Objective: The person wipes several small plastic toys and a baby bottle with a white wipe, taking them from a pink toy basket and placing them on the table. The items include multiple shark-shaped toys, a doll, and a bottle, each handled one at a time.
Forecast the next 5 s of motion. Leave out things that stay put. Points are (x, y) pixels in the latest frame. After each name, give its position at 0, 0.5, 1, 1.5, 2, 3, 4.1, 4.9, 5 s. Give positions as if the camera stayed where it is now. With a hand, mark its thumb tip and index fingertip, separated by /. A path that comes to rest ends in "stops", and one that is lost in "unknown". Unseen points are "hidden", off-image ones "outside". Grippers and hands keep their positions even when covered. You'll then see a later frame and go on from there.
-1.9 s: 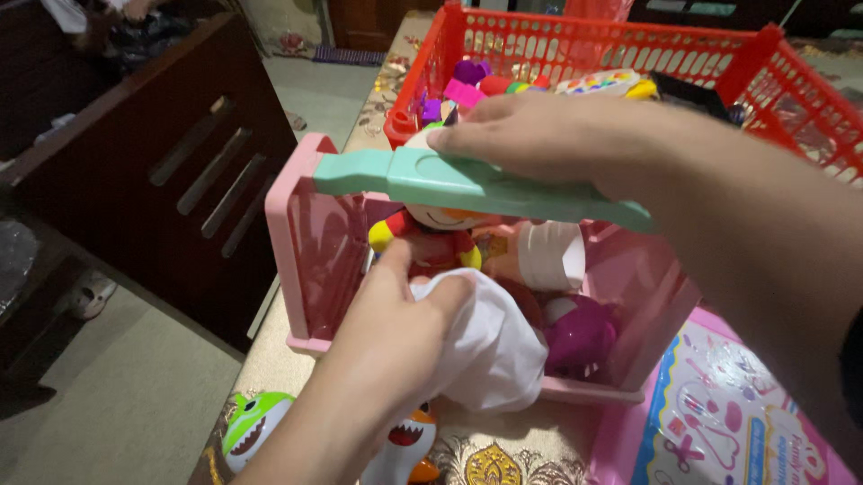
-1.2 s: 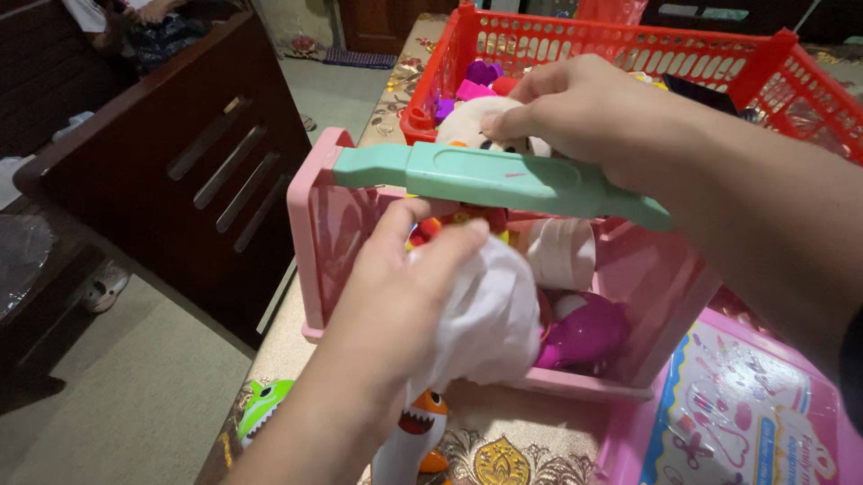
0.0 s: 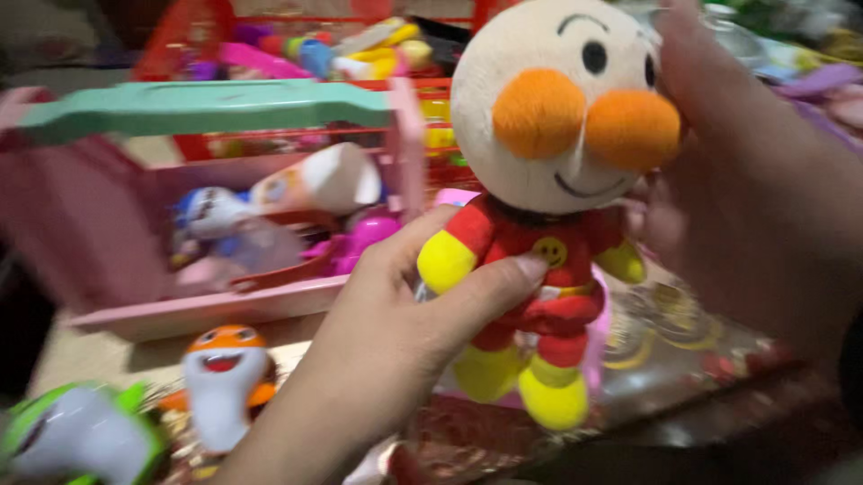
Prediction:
red and yellow plush doll: (546, 209) outside outside outside outside (720, 124) hidden hidden hidden
white wipe: (565, 308) (855, 344) outside outside outside (857, 175) outside (604, 349) (457, 416)
pink plastic water scoop: hidden (701, 209) (701, 209) (697, 201) (651, 209) stops
left hand: (523, 275)/(536, 245) outside outside outside outside outside/(849, 167) outside (388, 298)/(407, 319) (230, 310)/(268, 331)
right hand: (658, 46)/(562, 81) outside outside outside outside (739, 131)/(726, 115) outside (546, 404)/(470, 366) (398, 395)/(340, 357)

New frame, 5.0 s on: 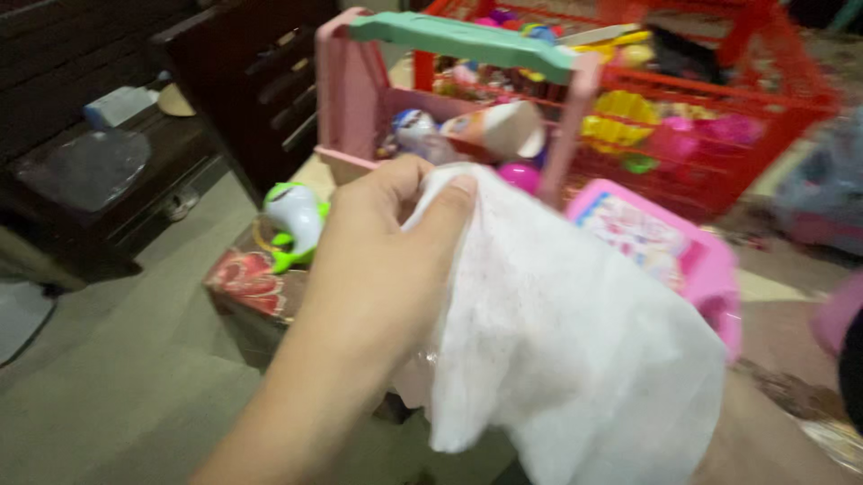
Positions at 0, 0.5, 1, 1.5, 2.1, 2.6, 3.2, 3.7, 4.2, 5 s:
white wipe: (566, 337) (411, 210) (417, 217) (516, 214) (560, 279) (600, 243) (610, 293) (598, 309) (575, 298) (697, 309)
pink and white baby bottle body: (495, 131) (495, 131) (495, 131) (495, 131) (526, 155) (523, 141) (456, 98) (472, 130) (457, 149) (522, 169)
clear bottle lid with red handle: hidden (451, 143) (606, 108) (634, 129) (634, 129) (634, 129) (634, 129) (634, 129) (634, 129) (693, 191)
left hand: (467, 183)/(473, 213) (413, 158)/(414, 176) (434, 152)/(443, 171) (530, 164)/(539, 186) (499, 163)/(509, 122) (511, 183)/(518, 118) (481, 158)/(443, 66) (452, 174)/(468, 95) (429, 171)/(464, 125) (533, 210)/(507, 154)
right hand: (529, 300)/(499, 264) (449, 173)/(459, 142) (614, 127)/(629, 130) (735, 194)/(722, 183) (578, 227)/(568, 218) (652, 201)/(624, 197) (660, 227)/(641, 216) (634, 239)/(622, 227) (601, 226)/(590, 213) (658, 228)/(732, 196)

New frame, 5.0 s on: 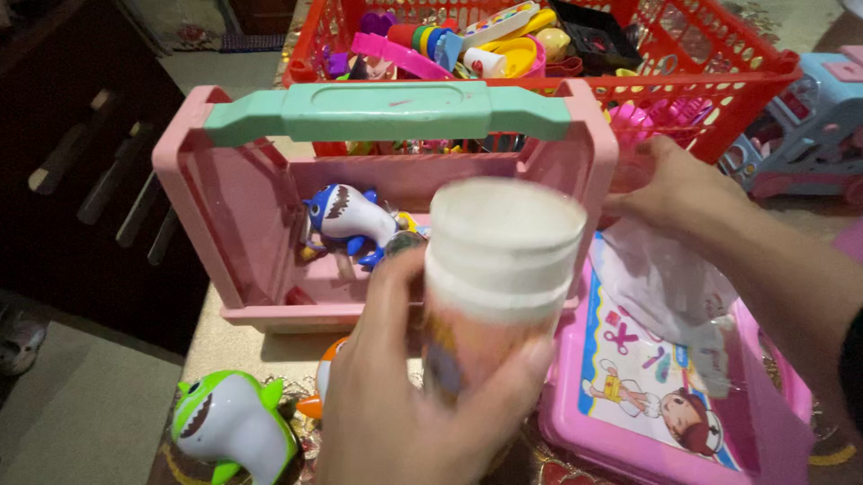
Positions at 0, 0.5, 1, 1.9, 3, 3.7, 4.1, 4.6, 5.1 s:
white wipe: (661, 283) (650, 274) (786, 290) outside outside (806, 184) (562, 353) (560, 324) (510, 362)
pink and white baby bottle body: (492, 290) (498, 225) (627, 236) (713, 184) (780, 122) (650, 210) stops
clear bottle lid with red handle: (631, 168) (621, 175) (735, 100) (772, 79) outside (682, 134) stops
left hand: (535, 353)/(446, 247) (538, 267)/(467, 192) (652, 300)/(567, 196) (745, 259)/(653, 226) (716, 229)/(633, 131) (516, 256)/(508, 243) (509, 268)/(504, 295) (416, 224)/(414, 211) (361, 172)/(352, 180)
right hand: (597, 209)/(652, 149) (622, 183)/(638, 156) (764, 102)/(746, 32) (742, 117)/(695, 67) (816, 61)/(805, 46) (774, 62)/(809, 20) (602, 248)/(570, 208) (553, 316)/(527, 313) (521, 370)/(481, 355)

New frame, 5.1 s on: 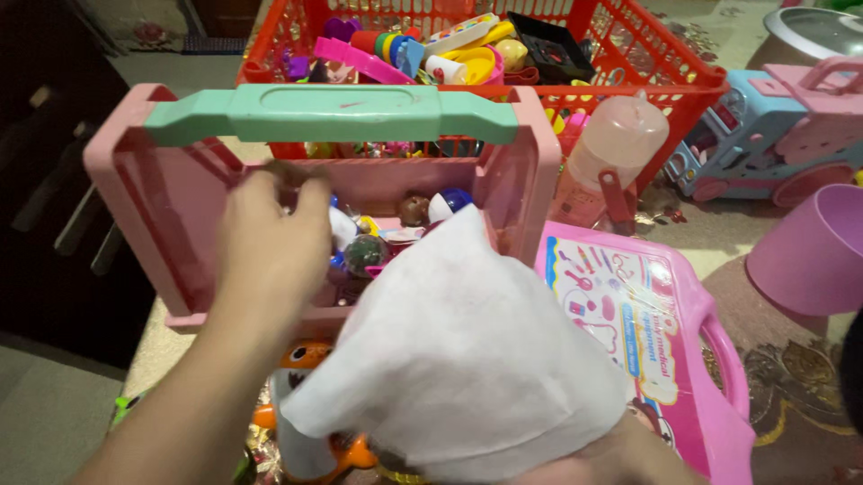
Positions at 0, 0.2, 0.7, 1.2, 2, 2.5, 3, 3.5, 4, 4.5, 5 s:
white wipe: (465, 357) (467, 365) (505, 331) (415, 273) (513, 325) (517, 305) (476, 324) (494, 303) (473, 267) (457, 201) (409, 252)
blue shark toy: (337, 232) (319, 224) (313, 204) (408, 272) (418, 316) (429, 315) (373, 261) (400, 231) (386, 245) (440, 320) (416, 339)
left hand: (321, 175)/(313, 183) (329, 228)/(287, 197) (319, 196)/(274, 156) (341, 261)/(361, 236) (468, 254)/(410, 246) (468, 247)/(418, 253) (411, 194)/(383, 193) (422, 175)/(382, 149) (391, 185)/(379, 186) (385, 220)/(443, 201) (375, 263)/(387, 252)
right hand: (475, 363)/(439, 351) (496, 367)/(454, 351) (478, 331)/(437, 308) (397, 290)/(392, 235) (466, 246)/(425, 265) (466, 231)/(452, 245) (509, 231)/(464, 256) (523, 222)/(480, 251) (488, 234)/(474, 225) (449, 174)/(438, 140) (451, 204)/(444, 252)

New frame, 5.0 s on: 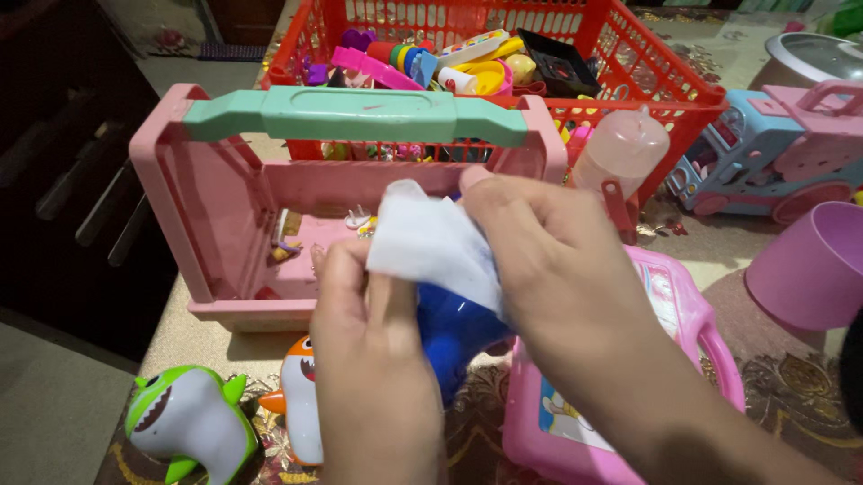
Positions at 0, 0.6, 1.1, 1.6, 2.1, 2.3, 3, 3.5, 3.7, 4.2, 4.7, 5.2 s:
white wipe: (431, 245) (499, 247) (481, 216) (405, 139) (415, 50) (364, 158) (342, 239) (401, 301) (543, 179) (360, 101) (463, 137) (458, 156)
blue shark toy: (452, 317) (459, 316) (471, 318) (415, 261) (407, 192) (317, 137) (268, 133) (307, 237) (320, 227) (431, 253) (357, 171) (428, 234)
left hand: (400, 254)/(409, 246) (449, 240)/(461, 259) (462, 241)/(480, 246) (324, 187)/(388, 186) (308, 121)/(368, 101) (206, 51)/(354, 71) (118, 72)/(261, 93) (231, 125)/(352, 115) (217, 116)/(337, 115) (328, 163)/(417, 145) (271, 88)/(361, 91) (395, 99)/(494, 138)
right hand: (474, 200)/(464, 247) (508, 211)/(486, 261) (508, 199)/(490, 230) (424, 161)/(394, 188) (417, 40)/(388, 88) (333, 159)/(356, 67) (381, 203)/(336, 233) (430, 260)/(430, 217) (607, 69)/(514, 79) (407, 76)/(369, 133) (498, 32)/(380, 69) (457, 185)/(408, 105)

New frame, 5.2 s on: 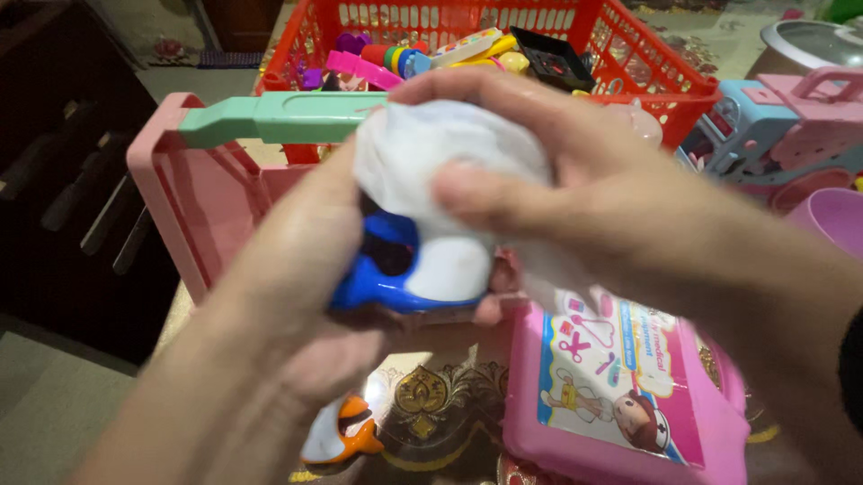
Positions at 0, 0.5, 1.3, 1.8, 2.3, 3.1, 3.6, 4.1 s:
white wipe: (452, 162) (451, 121) (479, 151) (474, 197) (535, 203) (378, 234) (464, 266) (440, 241)
blue shark toy: (425, 236) (438, 201) (436, 217) (453, 264) (470, 261) (321, 128) (387, 165) (356, 154)
left hand: (395, 108)/(491, 145) (393, 94)/(481, 135) (390, 94)/(479, 122) (382, 163)/(450, 176) (404, 173)/(506, 191) (217, 87)/(360, 73) (282, 72)/(329, 69) (276, 125)/(325, 107)
right hand: (447, 190)/(407, 113) (458, 106)/(415, 80) (454, 159)/(399, 90) (481, 222)/(426, 154) (495, 152)/(441, 176) (442, 158)/(406, 160) (449, 143)/(379, 166) (474, 101)/(409, 125)

